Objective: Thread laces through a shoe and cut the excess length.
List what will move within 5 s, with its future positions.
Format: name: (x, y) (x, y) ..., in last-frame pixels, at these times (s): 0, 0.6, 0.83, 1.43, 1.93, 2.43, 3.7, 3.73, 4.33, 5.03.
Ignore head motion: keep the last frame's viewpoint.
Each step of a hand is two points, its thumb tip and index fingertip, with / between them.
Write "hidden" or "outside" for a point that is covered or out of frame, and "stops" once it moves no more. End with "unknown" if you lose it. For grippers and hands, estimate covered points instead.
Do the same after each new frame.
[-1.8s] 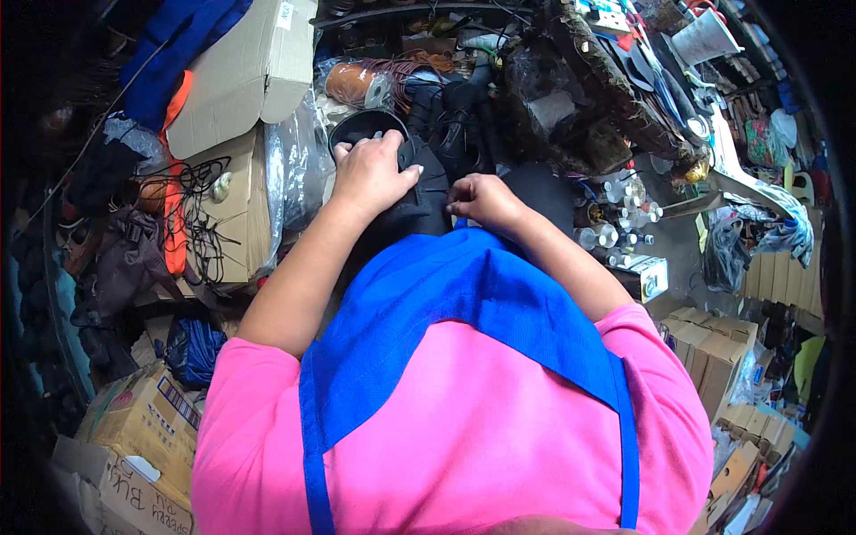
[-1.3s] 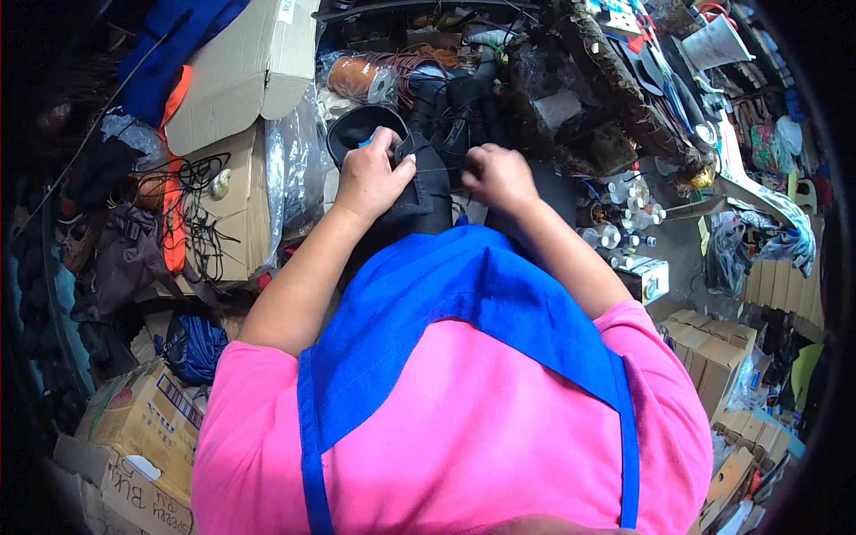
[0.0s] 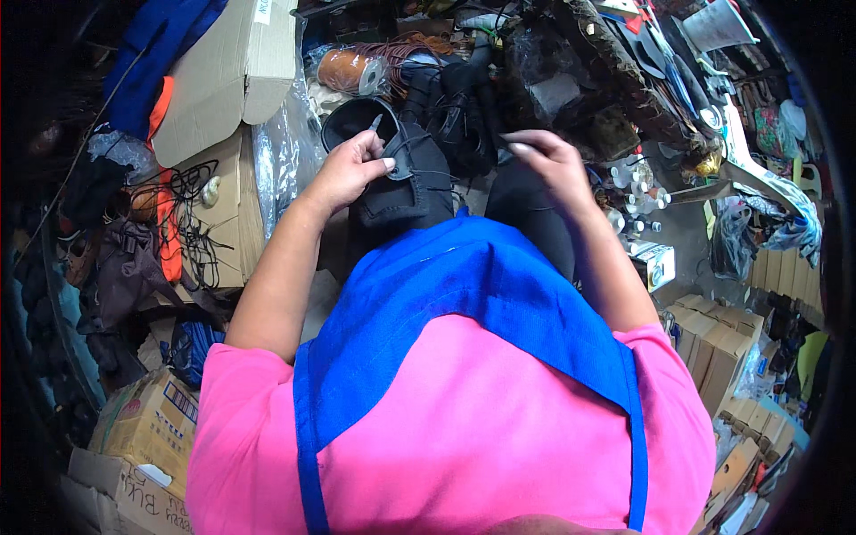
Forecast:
black shoe upper: (384, 165) (383, 167) (382, 167) (383, 166) (385, 166) (387, 165) (518, 224) stops
thin black shoelace: (431, 171) (415, 168) (415, 169) (414, 168) (424, 166) (412, 167) (508, 199) (505, 199) (551, 195) (582, 215)
left hand: (393, 163)/(380, 160) (389, 168)/(378, 166) (390, 170)/(380, 165) (390, 173)/(394, 160) (396, 177)/(411, 154) (398, 164)/(396, 155) (497, 142)/(511, 93) (466, 151)/(478, 107) (397, 192)/(406, 171) (594, 213)/(595, 189)
right hand: (514, 149)/(507, 139) (428, 171)/(422, 163) (430, 172)/(423, 164) (427, 173)/(422, 165) (426, 170)/(427, 169) (416, 181)/(419, 135) (644, 159)/(632, 149) (689, 178)/(676, 167) (697, 180)/(692, 152) (606, 255)/(604, 241)

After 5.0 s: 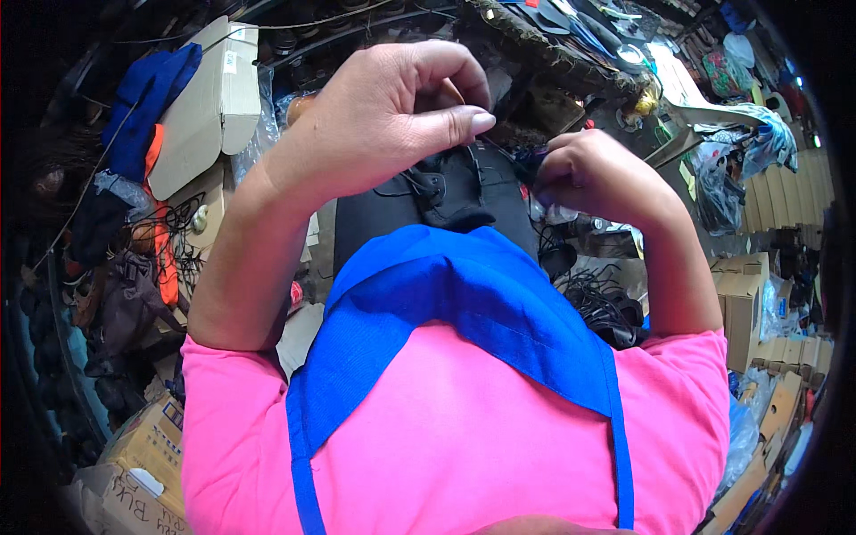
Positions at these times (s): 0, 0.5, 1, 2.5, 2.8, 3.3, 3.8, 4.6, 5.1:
thin black shoelace: (502, 150) (508, 136) (480, 139) (478, 192) (489, 172) (503, 168) (491, 204) (419, 174) (434, 178)
left hand: (486, 123)/(484, 108) (474, 129)/(483, 120) (423, 137)/(430, 130) (409, 186)/(391, 185) (478, 247)/(474, 231) (478, 171)/(473, 158) (475, 216)/(476, 206) (298, 97)/(278, 116) (310, 114)/(296, 114)
right hand: (552, 194)/(547, 182) (555, 151)/(545, 134) (544, 160)/(539, 146) (558, 208)/(571, 225) (530, 206)/(504, 188) (530, 178)/(497, 187) (507, 201)/(483, 218) (532, 240)/(541, 261) (551, 244)/(561, 263)

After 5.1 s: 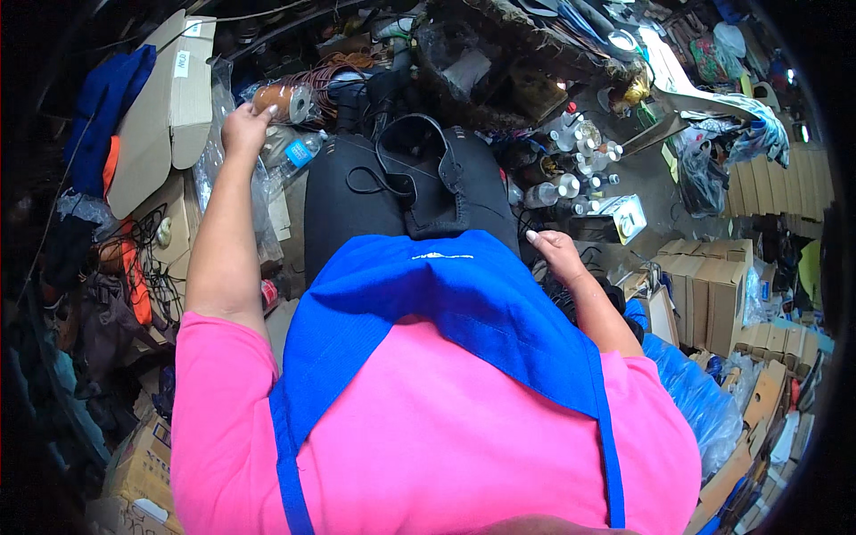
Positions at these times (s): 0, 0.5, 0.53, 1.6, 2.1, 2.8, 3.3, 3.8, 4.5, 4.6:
black shoe upper: (424, 175) (424, 175) (424, 175) (366, 127) (356, 166) (343, 160) stops
thin black shoelace: (405, 170) (475, 258) (472, 258) (403, 185) hidden hidden hidden hidden hidden hidden
blue-handled scissors: hidden hidden hidden hidden hidden hidden hidden (578, 1) outside outside
left hand: (272, 108)/(258, 108) (444, 281)/(427, 261) (436, 285)/(418, 265) (387, 177)/(366, 137) (370, 211)/(365, 204) (351, 179)/(346, 176) unknown
right hand: (530, 234)/(540, 253) (485, 179)/(499, 169) (472, 155)/(491, 149) (407, 143)/(406, 150) (434, 81)/(439, 74) (560, 4)/outside (548, 18)/(574, 17) (583, 5)/(589, 5) outside outside

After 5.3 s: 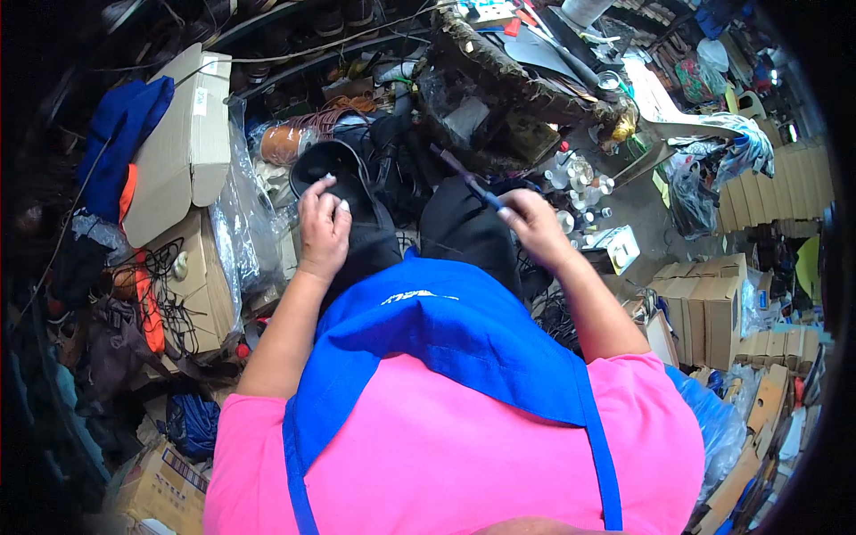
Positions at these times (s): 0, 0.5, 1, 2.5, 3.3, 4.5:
thin black shoelace: (435, 242) (420, 228) (405, 214) (427, 213) (427, 211) (435, 218)
blue-handled scissors: (473, 185) (449, 228) (456, 223) (436, 239) (394, 224) (588, 68)
left hand: (346, 205)/(340, 209) (359, 211)/(353, 211) (355, 215)/(350, 212) (360, 216)/(356, 212) (358, 216)/(353, 213) (331, 221)/(328, 221)
right hand: (504, 212)/(507, 204) (492, 230)/(476, 195) (487, 252)/(487, 239) (484, 249)/(451, 271) (414, 222)/(408, 253) (591, 102)/(600, 96)

